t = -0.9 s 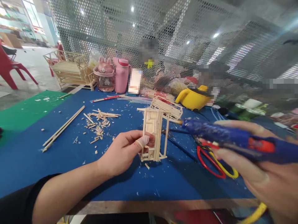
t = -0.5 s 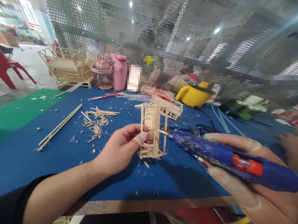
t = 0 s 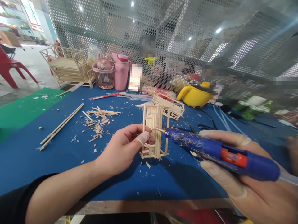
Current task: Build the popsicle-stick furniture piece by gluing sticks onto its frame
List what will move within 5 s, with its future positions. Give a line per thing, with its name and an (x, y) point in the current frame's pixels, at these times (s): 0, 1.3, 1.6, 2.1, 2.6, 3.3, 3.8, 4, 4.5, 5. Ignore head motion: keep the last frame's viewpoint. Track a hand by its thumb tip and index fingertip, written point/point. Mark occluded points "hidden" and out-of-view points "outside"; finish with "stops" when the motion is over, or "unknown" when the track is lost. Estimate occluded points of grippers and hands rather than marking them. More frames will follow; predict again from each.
blue hot glue gun: (219, 153) (218, 153) (218, 154) (227, 155) (220, 152) (217, 133) (218, 132) (221, 131) (219, 130) (232, 132)
right hand: (202, 159)/(201, 137) (198, 156)/(198, 135) (199, 158)/(199, 136) (204, 157)/(204, 134) (201, 156)/(201, 135) (199, 138)/(200, 120) (200, 139)/(202, 120) (202, 137)/(203, 118) (202, 136)/(204, 118) (206, 135)/(210, 117)

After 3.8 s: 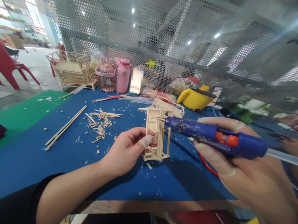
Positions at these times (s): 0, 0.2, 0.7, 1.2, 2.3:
blue hot glue gun: (214, 134) (217, 134) (215, 133) (227, 134) hidden
right hand: (198, 141)/(200, 124) (200, 139)/(201, 121) (200, 138)/(202, 121) (203, 137)/(207, 120) unknown

